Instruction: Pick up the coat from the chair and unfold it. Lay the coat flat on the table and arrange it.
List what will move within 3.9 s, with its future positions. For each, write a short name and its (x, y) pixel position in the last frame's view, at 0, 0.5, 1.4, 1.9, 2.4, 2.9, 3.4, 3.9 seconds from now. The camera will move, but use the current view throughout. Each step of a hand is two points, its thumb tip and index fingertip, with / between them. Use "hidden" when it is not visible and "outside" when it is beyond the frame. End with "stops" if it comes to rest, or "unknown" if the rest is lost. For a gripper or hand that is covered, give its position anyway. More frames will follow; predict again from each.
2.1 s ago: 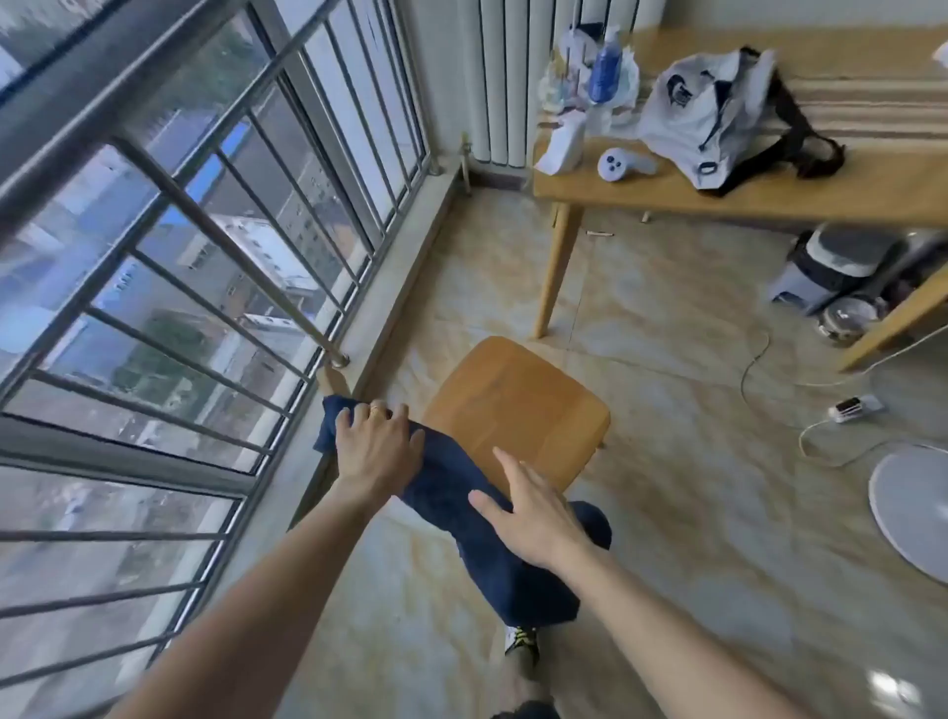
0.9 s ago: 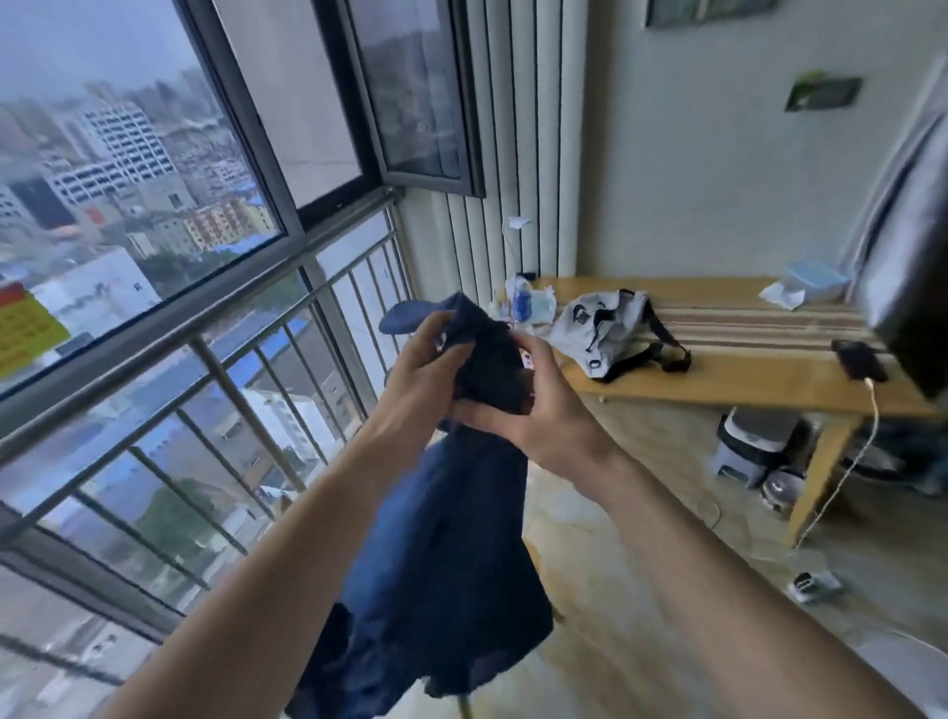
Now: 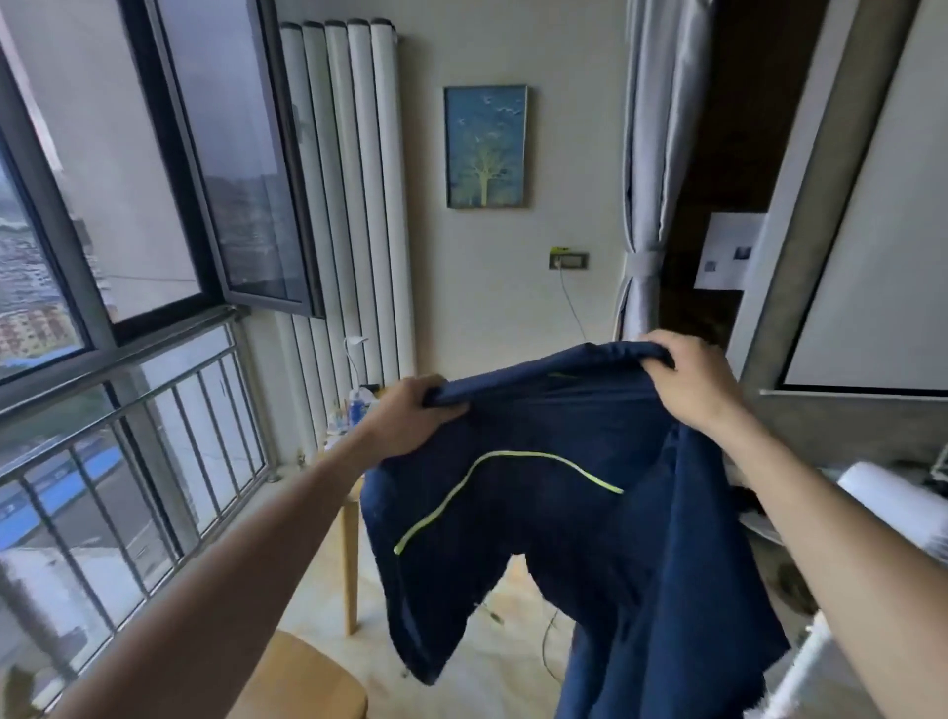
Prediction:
navy blue hooded jacket: (570, 497) (504, 458) (531, 362) (543, 324) (513, 320) (506, 323) (501, 292) (513, 296)
left hand: (464, 408)/(449, 414) (449, 342)/(425, 346) (527, 276)/(539, 286) (498, 292)/(495, 298) (479, 284)/(489, 282) (470, 286)/(466, 296) (448, 260)/(452, 267) (451, 272)/(444, 282)
right hand: (644, 357)/(634, 358) (647, 410)/(663, 402) (549, 378)/(558, 362) (598, 275)/(592, 280) (570, 302)/(551, 331) (558, 291)/(551, 283) (561, 257)/(569, 254) (589, 264)/(581, 255)

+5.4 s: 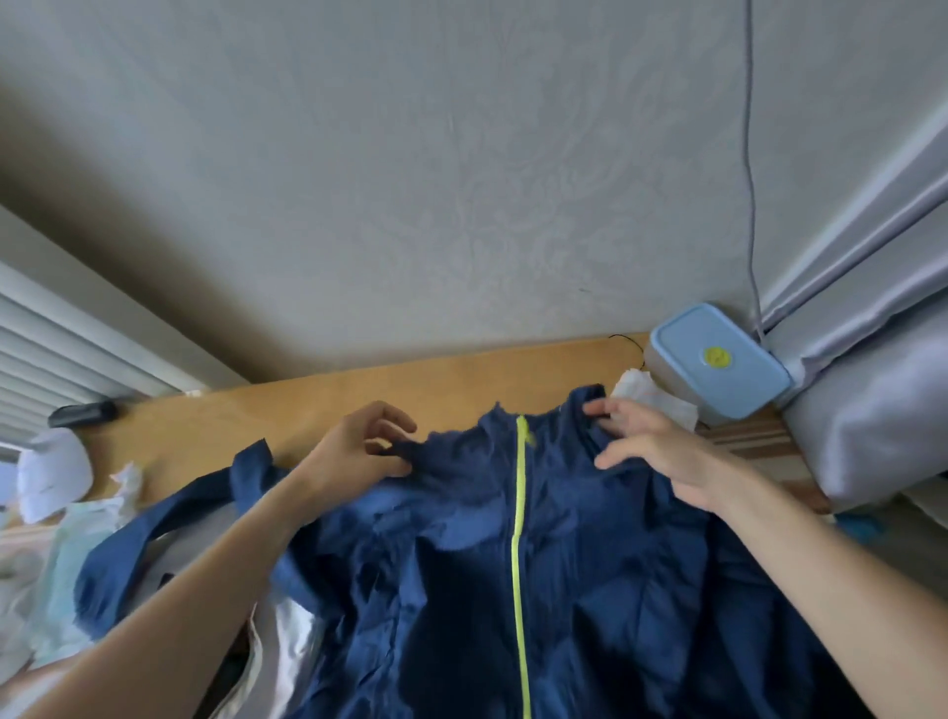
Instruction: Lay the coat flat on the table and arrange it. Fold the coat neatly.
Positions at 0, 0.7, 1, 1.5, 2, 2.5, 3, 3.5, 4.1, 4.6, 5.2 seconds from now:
navy blue hooded jacket: (518, 578) (514, 554) (519, 594) (513, 574) (524, 630) (525, 641) outside outside (524, 639) (526, 667) (504, 631)
left hand: (414, 470)/(417, 440) (423, 448)/(427, 453) (380, 480)/(419, 461) (400, 410)/(407, 377) (393, 604)/(358, 556) outside outside outside (470, 664)/(475, 594) (522, 559)/(527, 543) (459, 472)/(386, 438)
right hand: (588, 460)/(573, 422) (598, 428)/(559, 428) (595, 451)/(580, 428) (577, 381)/(578, 350) (597, 620)/(608, 556) outside outside outside (739, 632)/(810, 594) (680, 529)/(651, 504) (602, 588)/(568, 513)

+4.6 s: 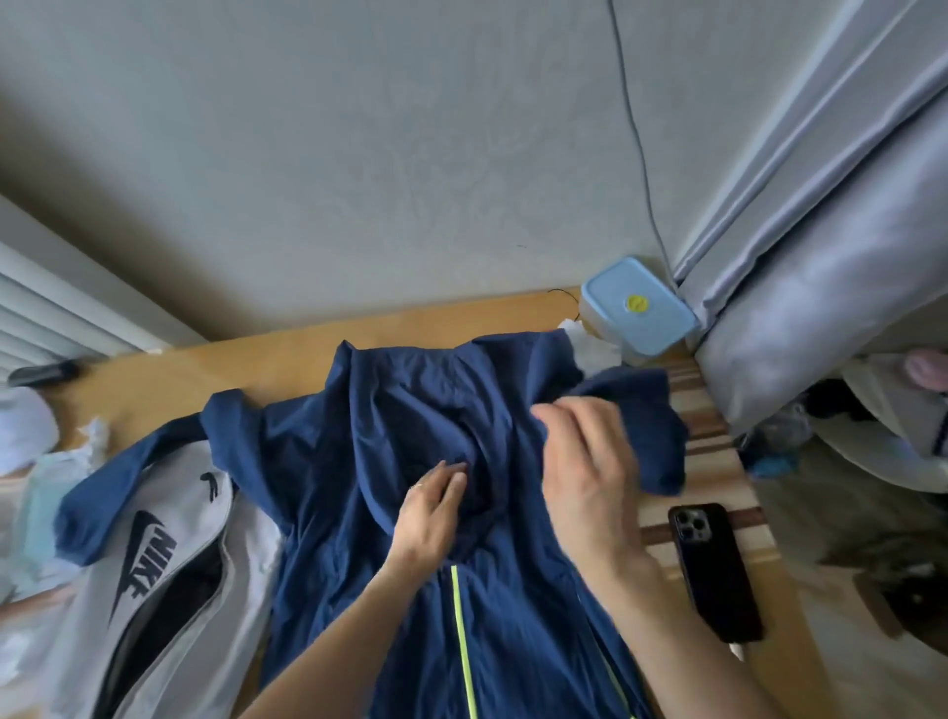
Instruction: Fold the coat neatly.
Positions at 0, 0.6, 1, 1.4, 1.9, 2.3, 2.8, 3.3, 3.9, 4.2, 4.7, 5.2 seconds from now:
navy blue hooded jacket: (452, 541) (449, 540) (449, 523) (449, 535) (444, 525) (446, 529) (388, 518) (441, 534) (431, 542) (442, 535) (452, 529) (458, 555)
left hand: (459, 473)/(466, 463) (408, 407)/(342, 382) (331, 450)/(311, 432) (338, 462)/(297, 426) (309, 412)/(305, 416) (262, 413)/(205, 410) (247, 421)/(263, 392) (358, 461)/(387, 425) (279, 401)/(277, 411) (286, 399)/(281, 399) (320, 479)/(312, 470) (385, 509)/(383, 472)
right hand: (570, 422)/(550, 406) (532, 500)/(505, 440) (622, 451)/(624, 429) (599, 456)/(571, 394) (595, 368)/(597, 380) (455, 462)/(466, 432) (404, 437)/(410, 420) (458, 418)/(518, 397) (554, 456)/(579, 442) (572, 433)/(582, 431) (595, 441)/(594, 435) (528, 495)/(530, 452)

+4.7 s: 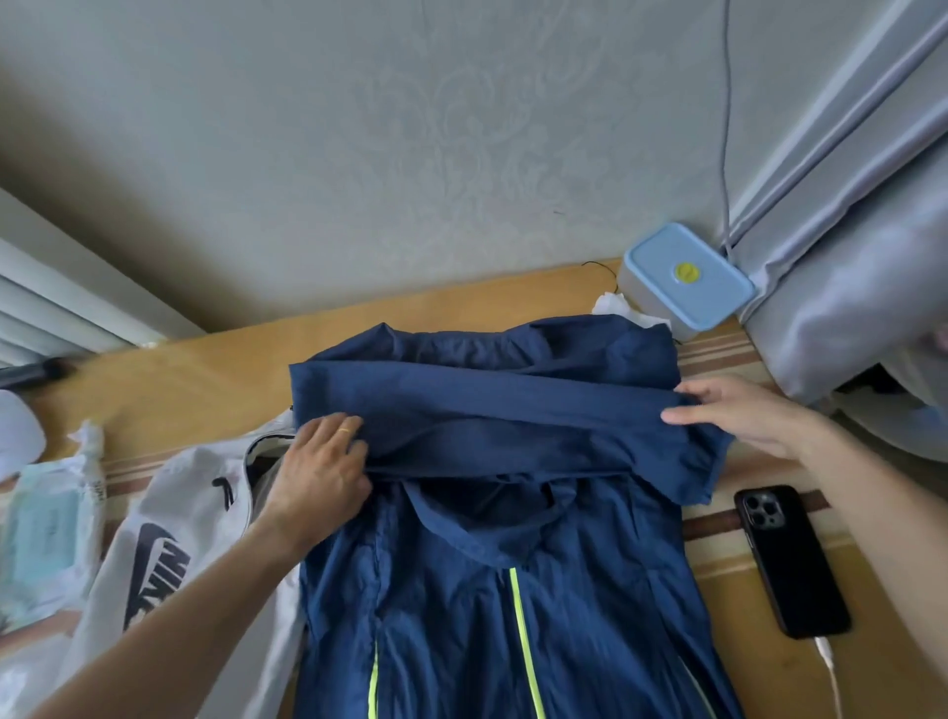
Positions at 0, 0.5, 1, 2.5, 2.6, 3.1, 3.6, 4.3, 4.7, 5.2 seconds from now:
navy blue hooded jacket: (504, 526) (508, 555) (517, 622) (532, 565) (526, 533) (532, 496) (647, 482) (635, 498) (636, 499) (588, 689)
left hand: (352, 478)/(340, 468) (428, 508)/(419, 467) outside/(422, 703) (300, 467)/(312, 460) (320, 422)/(309, 398) (369, 557)/(333, 560) (621, 512)/(596, 491) (577, 524)/(591, 476) (568, 611)/(577, 572) (468, 679)/outside
right hand: (661, 422)/(657, 415) (583, 485)/(579, 438) outside/(598, 703) (774, 423)/(783, 432) (754, 383)/(745, 391) (502, 508)/(511, 451) (660, 463)/(647, 428) (632, 531)/(638, 474) (627, 543)/(633, 480) (672, 705)/(630, 675)

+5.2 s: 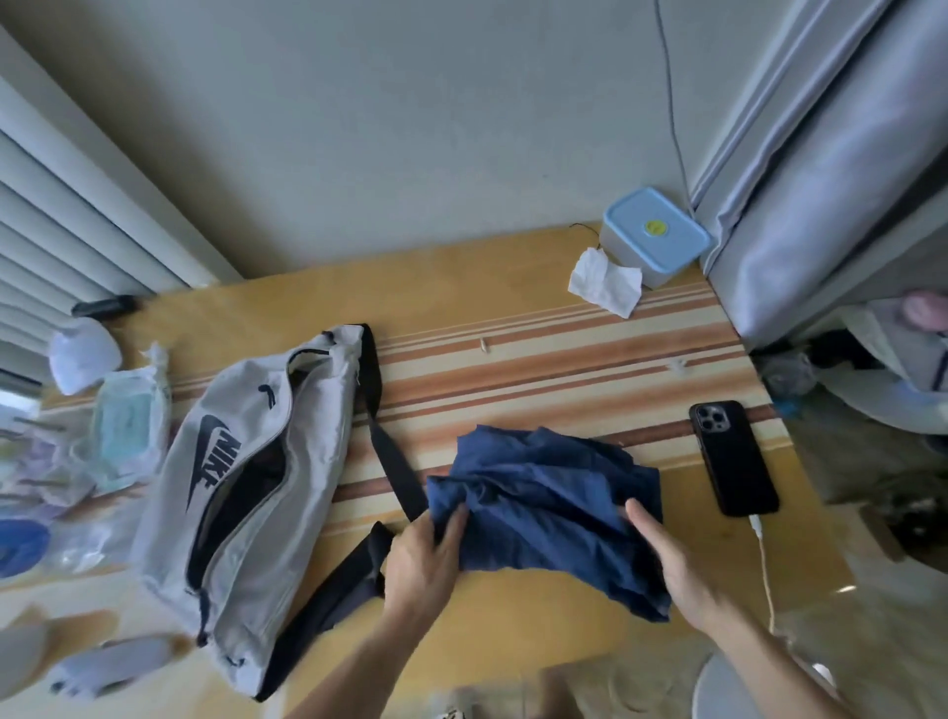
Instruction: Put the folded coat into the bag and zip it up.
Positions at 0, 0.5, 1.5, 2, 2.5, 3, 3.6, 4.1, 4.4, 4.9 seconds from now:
navy blue hooded jacket: (551, 511) (550, 486) (620, 482) (426, 464) (262, 475) hidden hidden hidden hidden hidden
white Nike waist bag: (249, 489) (249, 489) (249, 489) (249, 489) (240, 490) (230, 479) (255, 479) (269, 484) (256, 484) (271, 486)
left hand: (460, 503)/(449, 548) (506, 449)/(451, 471) (598, 488)/(580, 456) (399, 461)/(392, 451) (154, 532)/(168, 466) (118, 563)/(152, 485) (181, 580)/(187, 516) (191, 663)/(181, 618) (201, 622)/(179, 623) (220, 607)/(180, 622)
right hand: (610, 508)/(585, 509) (595, 481)/(602, 455) (635, 498)/(635, 460) (437, 464)/(475, 400) (269, 453)/(305, 408) (171, 511)/(192, 472) (240, 518)/(250, 498) (203, 633)/(198, 632) (148, 611)/(158, 607) (274, 375)/(272, 376)

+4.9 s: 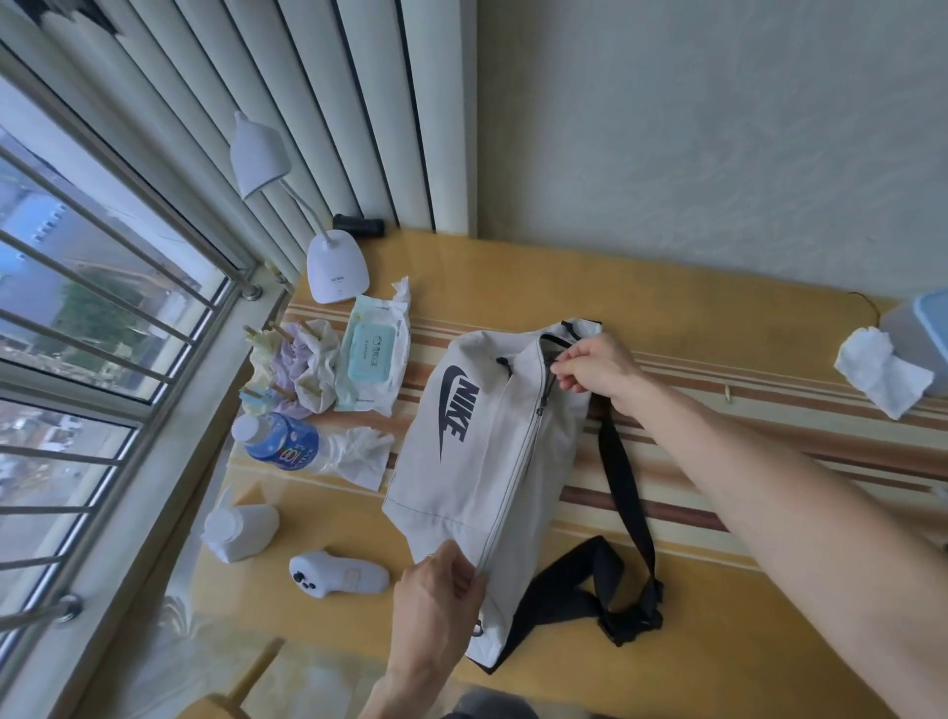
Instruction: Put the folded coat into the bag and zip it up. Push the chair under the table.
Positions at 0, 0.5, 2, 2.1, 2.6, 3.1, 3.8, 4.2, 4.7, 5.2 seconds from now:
wooden chair: (215, 709) (215, 709) (215, 709) (215, 709) (215, 709) (215, 709) outside outside outside outside
left hand: (484, 581)/(466, 589) (472, 582)/(453, 592) (493, 531)/(471, 551) (479, 576)/(461, 592) outside unknown
right hand: (560, 371)/(561, 372) (567, 356)/(567, 356) (540, 539)/(544, 530) (538, 588)/(542, 579) outside outside unknown

